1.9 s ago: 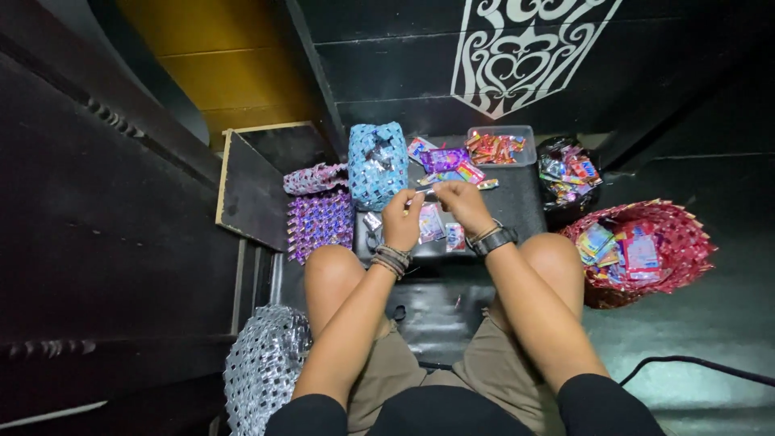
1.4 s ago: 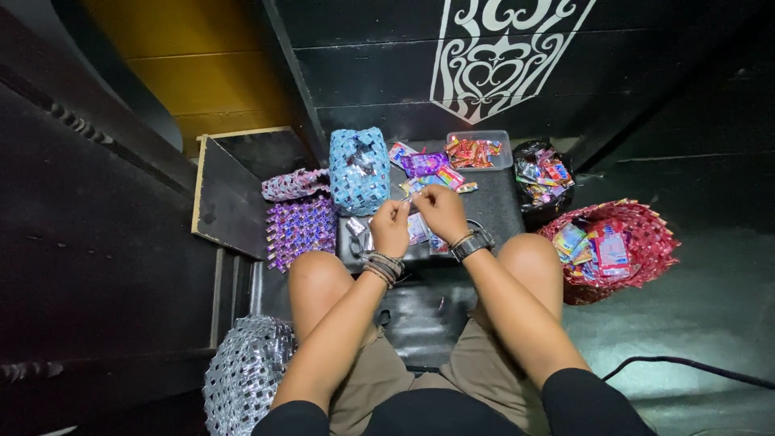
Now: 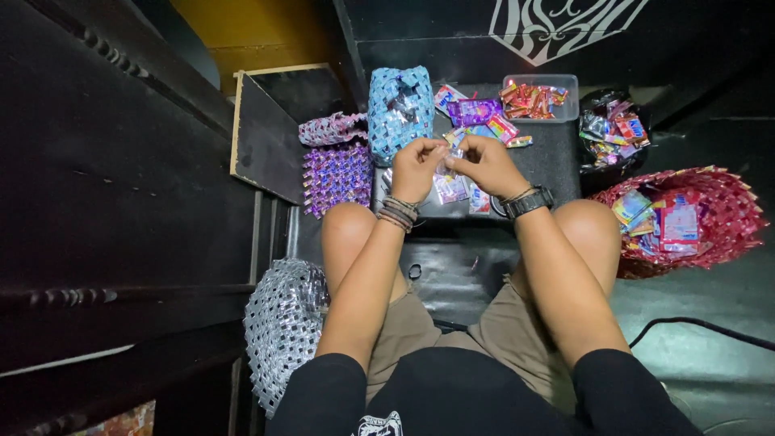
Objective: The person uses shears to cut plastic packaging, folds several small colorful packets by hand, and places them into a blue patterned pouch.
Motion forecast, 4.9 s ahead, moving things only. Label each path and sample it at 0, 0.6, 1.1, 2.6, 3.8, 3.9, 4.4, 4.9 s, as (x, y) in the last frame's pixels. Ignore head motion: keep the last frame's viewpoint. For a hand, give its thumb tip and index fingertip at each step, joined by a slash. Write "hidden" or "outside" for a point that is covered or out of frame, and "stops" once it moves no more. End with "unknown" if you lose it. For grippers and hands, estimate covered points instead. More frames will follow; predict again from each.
small silver foil wrapper: (449, 149) (447, 151) hidden hidden (435, 146) (434, 143) hidden hidden
blue and pink plastic packet: (480, 200) (480, 200) (488, 194) (480, 142) (452, 141) (451, 137) (445, 135) (453, 134)
left hand: (444, 150)/(445, 144) (437, 154)/(438, 156) (374, 151)/(377, 150) (419, 142)/(419, 138) (453, 154)/(447, 167) (453, 152)/(442, 166) (444, 143)/(433, 162) (447, 147)/(450, 155)
right hand: (450, 164)/(459, 163) (459, 151)/(458, 136) (455, 183)/(455, 183) (483, 145)/(486, 148) (464, 145)/(463, 136) (463, 147)/(461, 138) (460, 150)/(458, 156) (464, 146)/(462, 155)

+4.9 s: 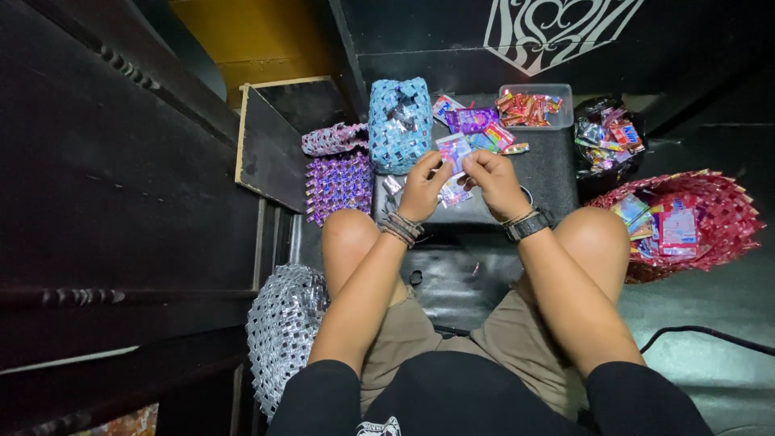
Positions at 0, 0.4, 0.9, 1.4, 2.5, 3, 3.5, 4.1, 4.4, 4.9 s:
blue and pink plastic packet: (454, 151) (442, 156) (418, 154) (422, 151) (435, 166) (440, 164) (442, 170) (439, 158) (436, 161) (439, 167)
black and white handled shears: (524, 195) (524, 195) (524, 195) (491, 182) (496, 186) (490, 182) (485, 181) (496, 167) (491, 176) (491, 182)
left hand: (450, 162)/(453, 170) (437, 157)/(449, 148) (424, 148)/(428, 166) (425, 152)/(428, 161) (442, 172)/(446, 172) (442, 174)/(447, 173) (443, 180)/(450, 174) (440, 166)/(448, 158) (437, 168)/(443, 164) (441, 172)/(445, 178)
right hand: (467, 160)/(465, 169) (448, 178)/(442, 175) (482, 156)/(471, 148) (500, 207)/(510, 190) (492, 203)/(488, 174) (493, 202)/(488, 178) (491, 203)/(486, 177) (490, 176)/(498, 163) (492, 190)/(490, 163) (490, 206)/(487, 177)

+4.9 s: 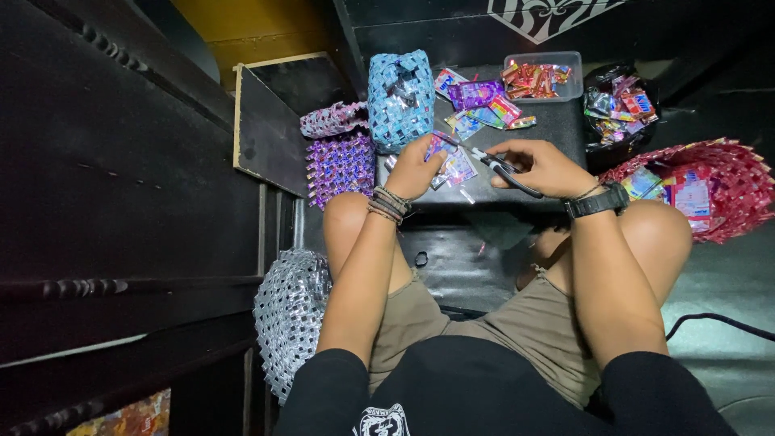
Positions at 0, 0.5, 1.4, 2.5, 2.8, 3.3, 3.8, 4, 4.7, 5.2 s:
blue and pink plastic packet: (441, 147) (441, 148) (440, 141) (452, 131) (454, 130) (463, 148) (453, 114) (450, 112) (450, 113) (446, 126)
black and white handled shears: (492, 162) (491, 162) (509, 148) (529, 174) stops
left hand: (443, 152)/(447, 158) (443, 153)/(446, 159) (441, 149)/(444, 137) (455, 152)/(460, 127) (441, 138)/(452, 116) (469, 158)/(469, 145) (445, 137)/(444, 136) (446, 133)/(442, 135) (446, 131)/(444, 136) (445, 127)/(451, 130)
right hand: (494, 186)/(491, 156) (496, 186)/(493, 157) (511, 163)/(516, 147) (455, 145)/(457, 142) (463, 142)/(461, 145) (486, 148)/(479, 153) (460, 133)/(462, 124) (462, 133)/(469, 108) (460, 134)/(459, 124) (456, 147)/(454, 141)

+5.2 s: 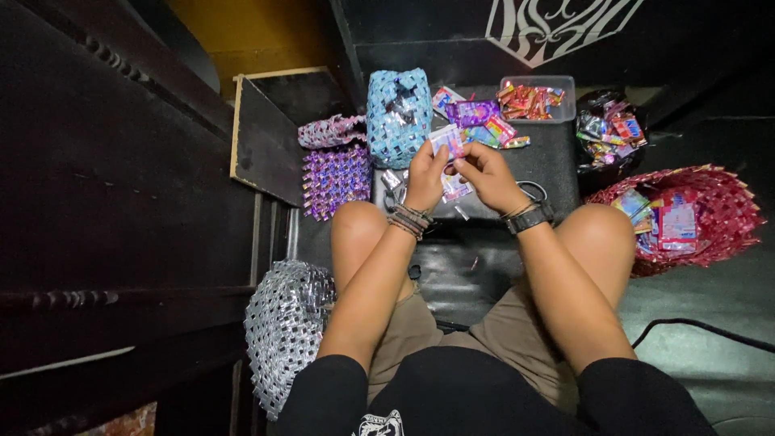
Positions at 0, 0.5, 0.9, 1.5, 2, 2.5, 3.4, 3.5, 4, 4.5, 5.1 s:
blue and pink plastic packet: (446, 142) (442, 145) (437, 144) (437, 146) (439, 153) (443, 156) (443, 158) (443, 157) (447, 160) (450, 162) (438, 143)
black and white handled shears: (529, 191) (497, 181) (495, 177) (506, 168) (504, 179) (503, 178) (506, 179) (507, 179) stops
left hand: (446, 143)/(451, 145) (441, 148)/(447, 145) (439, 147)/(448, 145) (438, 147)/(444, 143) (439, 155)/(448, 150) (443, 159)/(451, 151) (443, 162)/(452, 147) (442, 161)/(452, 150) (447, 165)/(455, 159) (449, 166)/(457, 165) (442, 148)/(444, 138)
right hand: (455, 162)/(452, 156) (491, 177)/(494, 173) (511, 194)/(513, 184) (506, 187)/(509, 158) (497, 197)/(494, 165) (497, 196)/(493, 167) (497, 196)/(493, 168) (496, 196)/(492, 168) (497, 197)/(492, 170) (496, 196)/(491, 169) (496, 197)/(514, 180)

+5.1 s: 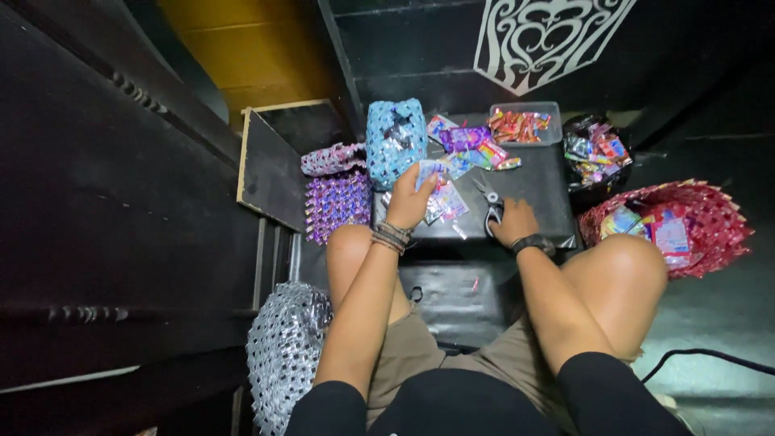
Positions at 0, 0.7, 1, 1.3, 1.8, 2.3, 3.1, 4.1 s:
blue and pink plastic packet: (430, 173) (441, 162) (442, 160) (451, 158) (442, 180) (446, 176) (439, 175) (438, 201)
left hand: (434, 178)/(436, 169) (450, 182)/(447, 156) (452, 185)/(448, 157) (431, 174)/(429, 159) (427, 180)/(438, 167) (425, 181)/(440, 170) (429, 177)/(437, 171) (432, 190)/(440, 201)
right hand: (491, 223)/(508, 207) (456, 171)/(456, 151) (450, 170)/(451, 170) (464, 163)/(465, 167) (448, 191)/(451, 194) (439, 195)/(455, 176) (444, 183)/(444, 173) (449, 205)/(449, 210)

